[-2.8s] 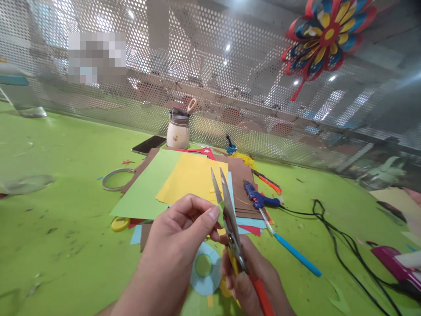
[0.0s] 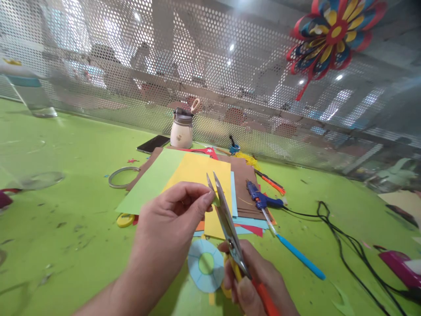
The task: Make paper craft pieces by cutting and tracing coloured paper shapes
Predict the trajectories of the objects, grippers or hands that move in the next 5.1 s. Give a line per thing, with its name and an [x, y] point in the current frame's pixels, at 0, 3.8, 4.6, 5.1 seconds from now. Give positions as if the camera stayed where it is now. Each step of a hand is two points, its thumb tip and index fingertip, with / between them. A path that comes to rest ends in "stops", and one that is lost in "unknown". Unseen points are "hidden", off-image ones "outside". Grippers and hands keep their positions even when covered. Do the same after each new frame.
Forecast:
left hand: [216, 194]/[214, 197] [216, 194]/[211, 206] stops

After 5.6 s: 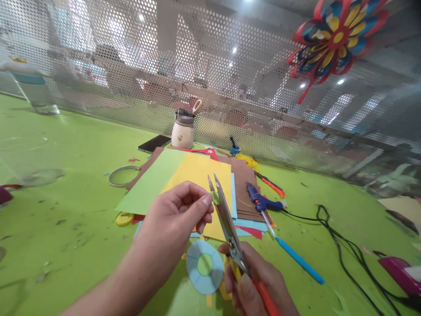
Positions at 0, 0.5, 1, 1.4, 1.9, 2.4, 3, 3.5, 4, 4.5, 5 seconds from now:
red and yellow handled scissors: [237, 255] [237, 256] [237, 256] [236, 256] [236, 256] [238, 254] [240, 252] [245, 246] [271, 213] [283, 212] [273, 218]
small green paper piece: [215, 198] [214, 199] [214, 199] [214, 199] [213, 199] [211, 201] [210, 201] [212, 193] [226, 207] [248, 231] [240, 241]
left hand: [217, 198]/[212, 206] [217, 200]/[211, 208] [217, 198]/[212, 206] [217, 196]/[210, 207] [216, 196]/[210, 206] [216, 197]/[209, 208] [212, 201]/[205, 207] [214, 193]/[206, 201] [228, 206]/[221, 216] [251, 231]/[242, 240] [251, 233]/[248, 244]

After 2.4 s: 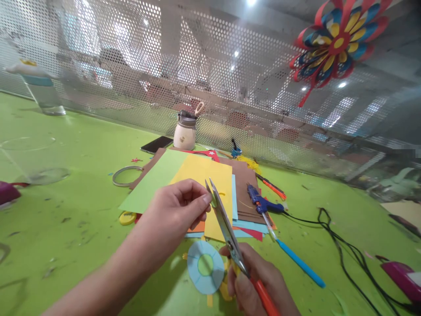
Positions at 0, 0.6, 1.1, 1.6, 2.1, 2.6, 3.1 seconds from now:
red and yellow handled scissors: [238, 254] [240, 251] [246, 246] [271, 214] [283, 212] [274, 218] [274, 217]
small green paper piece: [213, 201] [211, 201] [214, 193] [228, 207] [249, 231] [241, 240] hidden
left hand: [217, 197]/[211, 207] [213, 201]/[206, 207] [216, 193]/[208, 200] [229, 205]/[222, 215] [251, 231]/[242, 239] [252, 232]/[249, 244] [257, 240]/[248, 248]

